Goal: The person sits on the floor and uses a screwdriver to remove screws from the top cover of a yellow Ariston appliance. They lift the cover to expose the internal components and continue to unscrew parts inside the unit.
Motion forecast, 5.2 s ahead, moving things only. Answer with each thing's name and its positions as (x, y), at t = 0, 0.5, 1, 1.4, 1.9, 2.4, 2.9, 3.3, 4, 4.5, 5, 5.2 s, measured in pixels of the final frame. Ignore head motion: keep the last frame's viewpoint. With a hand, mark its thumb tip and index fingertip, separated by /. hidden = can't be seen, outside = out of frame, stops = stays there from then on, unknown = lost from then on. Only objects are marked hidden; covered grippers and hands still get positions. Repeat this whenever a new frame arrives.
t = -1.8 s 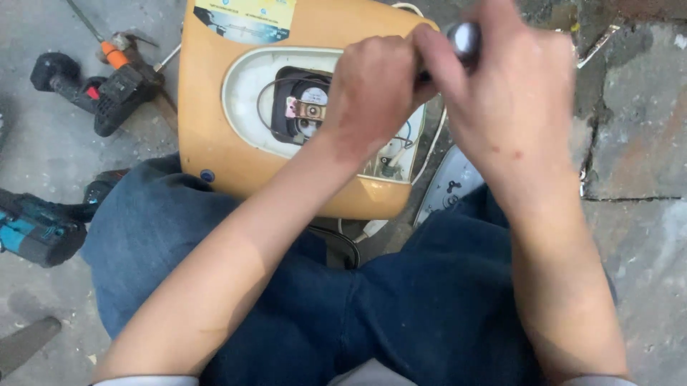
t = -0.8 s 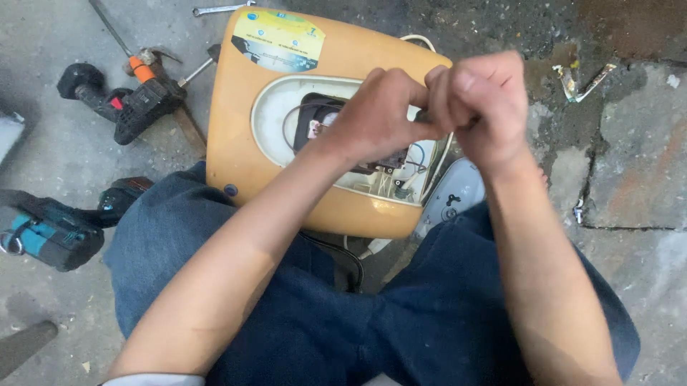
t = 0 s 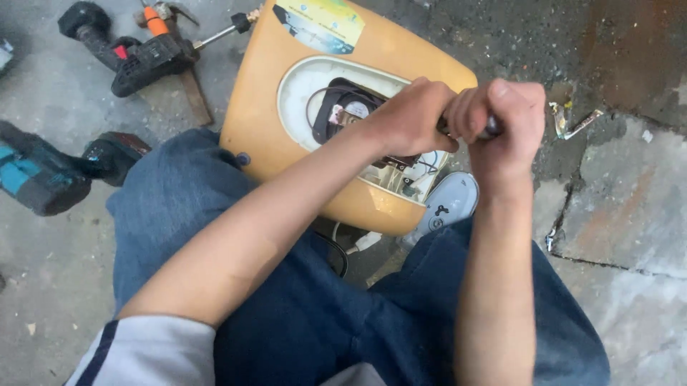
grey and black screwdriver: (447, 125) (451, 122) (451, 134) (457, 114) (449, 122) (459, 119) (469, 116) (477, 138) (479, 115) (466, 122) (471, 120) (473, 118)
left hand: (456, 144)/(454, 135) (442, 142)/(449, 120) (456, 149)/(469, 129) (461, 128)/(460, 115) (443, 142)/(453, 120) (446, 134)/(443, 126) (461, 144)/(458, 112) (453, 142)/(468, 125) (468, 136)/(459, 109) (458, 141)/(468, 126) (464, 143)/(458, 102) (463, 137)/(461, 103)
right hand: (495, 83)/(474, 135) (474, 115)/(487, 107) (479, 153)/(455, 130) (473, 76)/(498, 134) (464, 136)/(468, 114) (460, 140)/(448, 133) (475, 115)/(504, 148) (530, 144)/(480, 118) (497, 92)/(521, 95) (482, 138)/(512, 127) (483, 149)/(471, 116) (485, 104)/(520, 120)

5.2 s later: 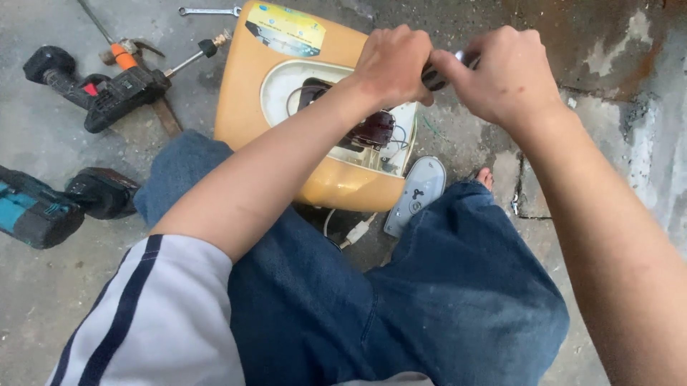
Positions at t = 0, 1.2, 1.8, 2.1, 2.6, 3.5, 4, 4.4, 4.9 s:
grey and black screwdriver: (433, 77) (422, 89) (414, 101) (411, 100) (422, 91) (405, 87) (414, 87) (408, 85) (407, 70)
left hand: (426, 99)/(420, 69) (408, 114)/(416, 83) (390, 110)/(413, 104) (396, 118)/(414, 106) (415, 115)/(438, 84) (395, 113)/(411, 86) (397, 112)/(420, 75) (390, 107)/(393, 98) (409, 102)/(396, 65)
right hand: (441, 57)/(470, 69) (439, 76)/(456, 86) (441, 106)/(430, 89) (442, 101)/(417, 96) (427, 66)/(459, 85) (427, 103)/(402, 61) (436, 68)/(456, 69) (437, 93)/(402, 67) (413, 43)/(439, 46)

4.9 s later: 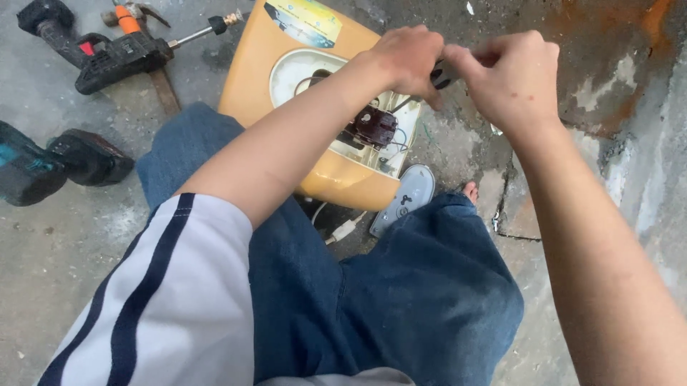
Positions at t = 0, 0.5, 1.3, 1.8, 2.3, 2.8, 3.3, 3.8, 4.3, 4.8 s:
grey and black screwdriver: (440, 78) (434, 90) (441, 81) (439, 89) (446, 87) (440, 96) (444, 91) (438, 98) (446, 92) (441, 95)
left hand: (434, 110)/(428, 72) (407, 105)/(422, 95) (420, 98)/(447, 68) (419, 110)/(433, 85) (437, 105)/(432, 79) (422, 115)/(438, 89) (432, 108)/(430, 75) (419, 114)/(434, 106) (429, 109)/(431, 85) (424, 116)/(440, 99)
right hand: (455, 52)/(477, 60) (461, 96)/(445, 64) (465, 60)/(489, 66) (470, 105)/(444, 66) (457, 61)/(478, 82) (466, 109)/(445, 67) (464, 81)/(482, 120) (480, 99)/(437, 81) (474, 74)/(483, 103) (467, 105)/(443, 81)

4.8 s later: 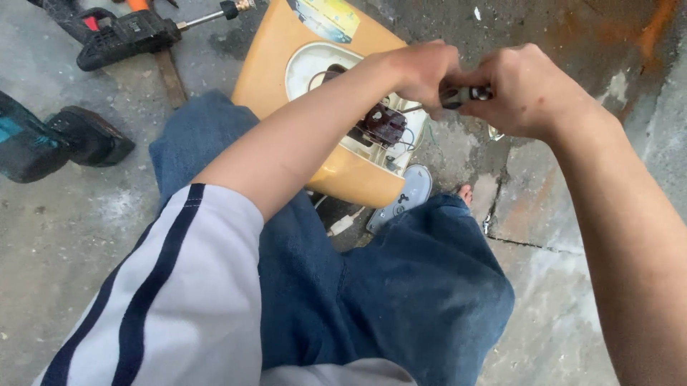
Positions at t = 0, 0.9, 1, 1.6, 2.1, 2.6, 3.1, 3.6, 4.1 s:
grey and black screwdriver: (450, 99) (438, 4) outside outside (438, 33) (423, 33) (435, 45) (433, 49) (425, 39)
yellow Ariston appliance: (331, 95) (340, 87) (348, 88) (353, 84) (344, 64) (381, 60) stops
left hand: (431, 119)/(447, 101) (452, 14)/outside (435, 0)/outside outside (442, 51)/(443, 27) (434, 54)/(425, 40) (443, 61)/(439, 45) (441, 57)/(442, 40) (433, 47)/(423, 41)
right hand: (476, 110)/(453, 85) (412, 102)/(421, 116) (420, 105)/(426, 113) (421, 97)/(430, 103) (412, 129)/(415, 117) (401, 131)/(415, 124) (387, 140)/(409, 111) (389, 134)/(411, 112) (392, 134)/(415, 118)

